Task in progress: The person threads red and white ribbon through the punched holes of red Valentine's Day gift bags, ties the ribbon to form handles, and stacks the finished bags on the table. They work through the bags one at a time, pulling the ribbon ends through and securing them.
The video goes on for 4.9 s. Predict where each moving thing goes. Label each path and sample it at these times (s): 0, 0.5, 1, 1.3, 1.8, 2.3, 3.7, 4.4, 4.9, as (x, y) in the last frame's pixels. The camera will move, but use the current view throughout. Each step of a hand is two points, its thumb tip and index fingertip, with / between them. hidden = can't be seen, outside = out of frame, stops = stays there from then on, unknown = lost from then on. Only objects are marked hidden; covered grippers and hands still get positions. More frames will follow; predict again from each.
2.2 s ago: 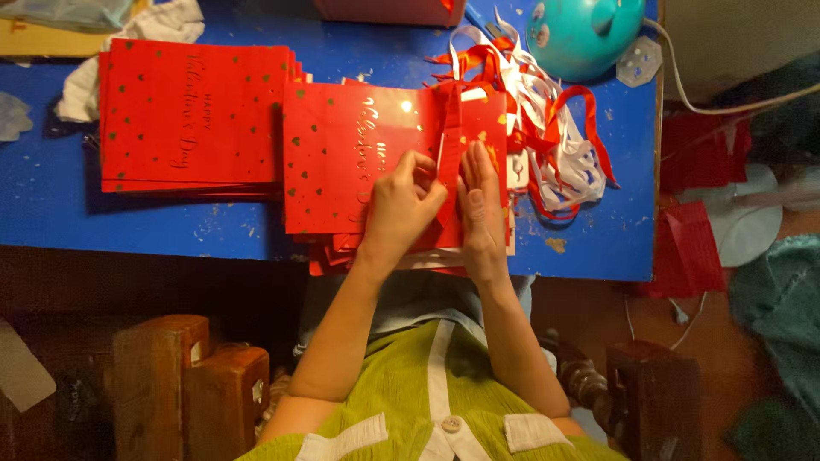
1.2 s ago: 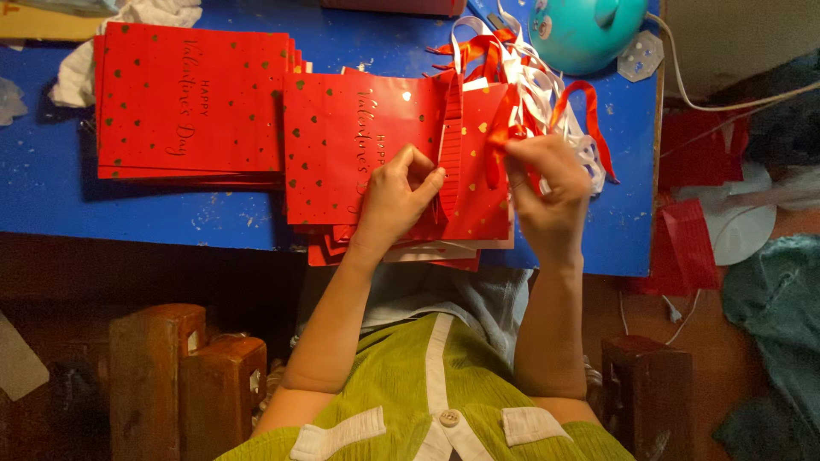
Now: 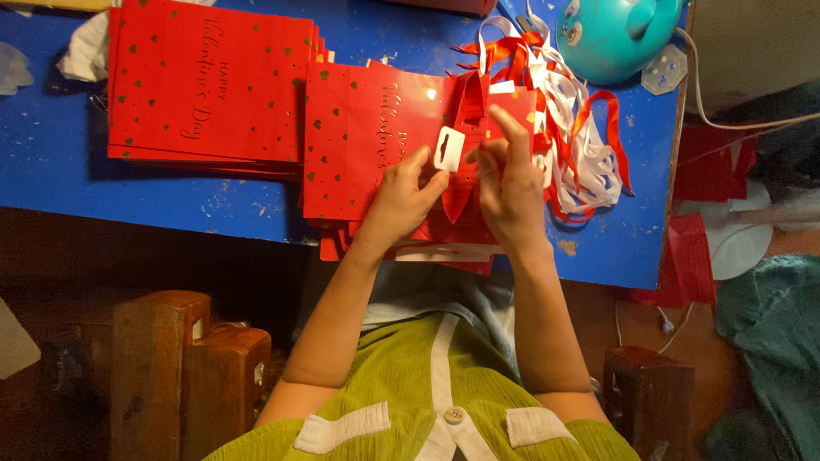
red satin ribbon: (484, 160) (493, 177) (486, 183) (495, 170) (483, 178) (466, 178) (408, 146) (419, 151) (446, 200)
left hand: (446, 173)/(432, 173) (441, 178)/(432, 172) (446, 178)/(444, 174) (448, 183)/(452, 170) (432, 166)/(426, 145) (435, 169)/(432, 162) (446, 166)/(423, 130) (427, 163)/(406, 129) (442, 193)/(438, 160)
right hand: (480, 154)/(486, 125) (472, 184)/(465, 177) (473, 182)/(466, 174) (470, 184)/(467, 175) (468, 183)/(466, 172) (469, 183)/(468, 174) (470, 182)/(471, 177) (502, 157)/(494, 159) (478, 160)/(488, 144)

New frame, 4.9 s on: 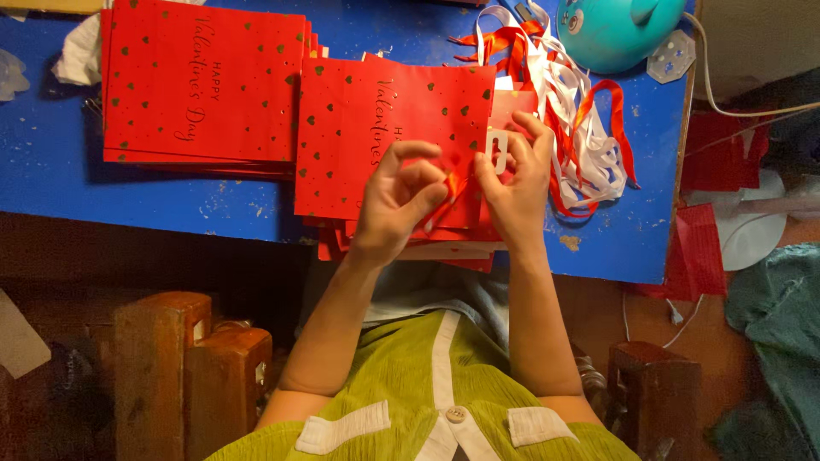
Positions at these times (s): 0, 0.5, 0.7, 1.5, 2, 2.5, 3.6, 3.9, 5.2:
red satin ribbon: (446, 196) (440, 195) (437, 202) (423, 209) (426, 209) (433, 208) (425, 203) (420, 205) (438, 185)
left hand: (442, 189)/(437, 156) (412, 217)/(398, 193) (410, 247)/(384, 227) (444, 131)/(450, 124) (446, 126)/(450, 117) (458, 114)/(455, 98) (434, 137)/(438, 121) (429, 136)/(434, 121) (439, 140)/(447, 127)
right hand: (478, 154)/(488, 138) (478, 156)/(489, 140) (478, 158)/(487, 140) (472, 164)/(481, 142) (471, 164)/(480, 139) (491, 152)/(480, 129) (491, 131)/(492, 127) (485, 144)/(484, 127) (482, 148)/(483, 122)

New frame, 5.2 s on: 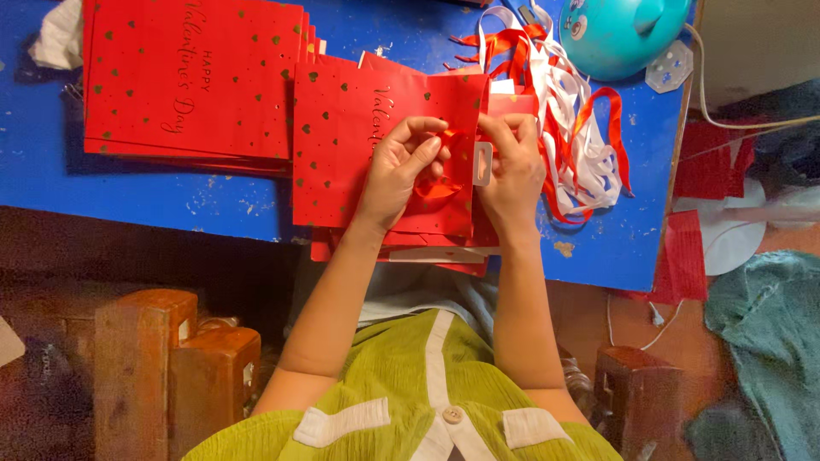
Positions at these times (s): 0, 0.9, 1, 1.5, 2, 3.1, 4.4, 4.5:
red Valentine's Day gift bag: (387, 150) (387, 150) (388, 149) (388, 149) (381, 149) (369, 176) (388, 146) (389, 144)
red satin ribbon: (433, 186) (439, 181) (441, 178) (459, 165) (453, 162) (447, 174) hidden hidden
left hand: (436, 140)/(444, 127) (434, 140)/(442, 126) (433, 140)/(442, 126) (443, 143)/(449, 127) (464, 178)/(448, 116) (477, 247)/(507, 215) (476, 197)/(451, 131) (477, 197)/(458, 135)
right hand: (478, 149)/(480, 124) (476, 150)/(481, 128) (474, 146)/(480, 136) (499, 134)/(499, 131) (561, 127)/(568, 113) (458, 158)/(443, 132) (498, 178)/(512, 139) (511, 173)/(521, 143)

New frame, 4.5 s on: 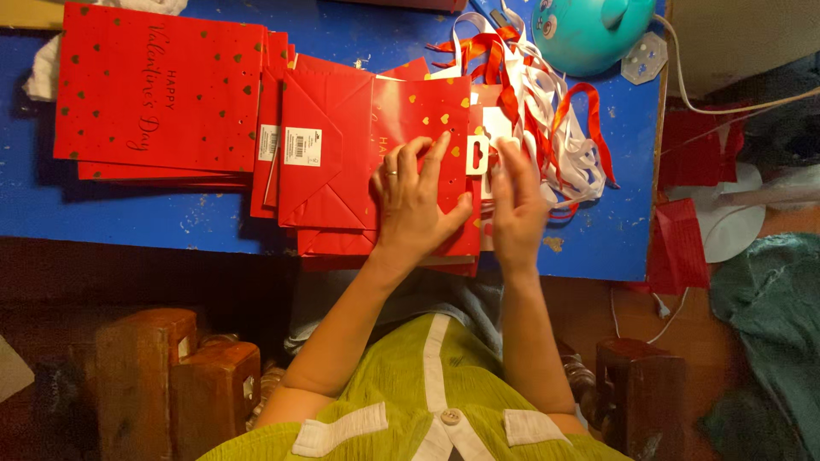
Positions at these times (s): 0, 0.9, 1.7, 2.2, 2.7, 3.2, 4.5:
red Valentine's Day gift bag: (375, 152) (379, 151) (391, 147) (392, 145) (379, 145) (385, 146) (389, 148)
red satin ribbon: (515, 118) (463, 156) (500, 250) (502, 221) (474, 255) (474, 259) (433, 176)
left hand: (467, 199)/(443, 138) (455, 178)/(466, 173) (503, 189)/(497, 182) (487, 201)/(458, 166) (441, 190)/(437, 173) (439, 196)/(444, 190) (432, 182)/(431, 166)
right hand: (499, 172)/(506, 143) (462, 195)/(464, 190) (505, 156)/(510, 139) (519, 135)/(517, 134) (463, 189)/(466, 184) (456, 198)/(461, 192) (460, 200)/(467, 193)

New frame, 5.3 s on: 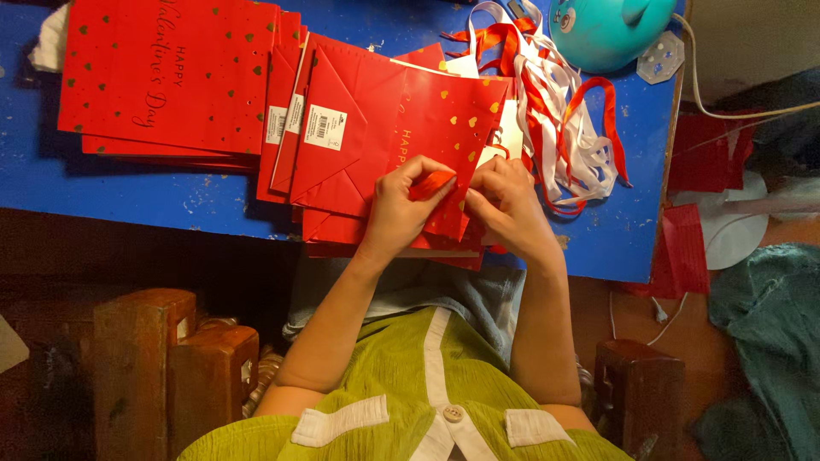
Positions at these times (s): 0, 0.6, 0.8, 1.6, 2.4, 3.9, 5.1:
red satin ribbon: (433, 183) (432, 178) (423, 173) (401, 156) (439, 177) (420, 237) (420, 240)
left hand: (453, 182)/(446, 176) (448, 173)/(441, 174) (433, 164)/(429, 163) (426, 158)/(433, 166) (458, 180)/(458, 169) (458, 131)/(462, 114) (456, 132)/(447, 125)
right hand: (468, 197)/(474, 193) (473, 201)/(478, 186) (470, 194)/(473, 191) (479, 190)/(472, 186) (474, 179)/(482, 159) (501, 193)/(504, 166) (469, 159)/(468, 129)

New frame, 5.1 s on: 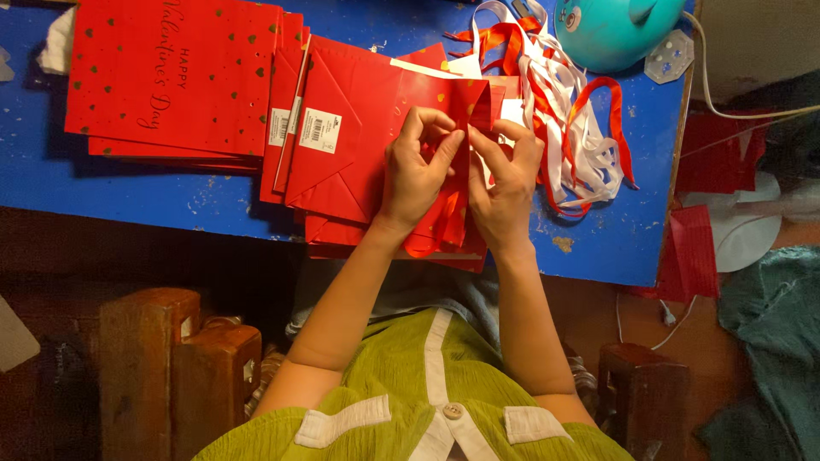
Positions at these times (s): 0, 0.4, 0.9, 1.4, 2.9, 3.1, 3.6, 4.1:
red satin ribbon: (423, 241) (420, 235) (412, 219) (417, 218) (433, 193) (433, 194) (438, 191) (445, 181)
left hand: (460, 133)/(450, 126) (450, 130)/(443, 111) (445, 130)/(446, 112) (437, 138)/(442, 125) (441, 141)/(446, 130) (443, 142)/(448, 130) (450, 144)/(452, 131) (450, 144)/(452, 131)
right hand: (473, 159)/(472, 130) (484, 152)/(487, 142) (483, 150)/(496, 134) (504, 150)/(504, 141) (490, 162)/(500, 144) (488, 162)/(493, 152) stops

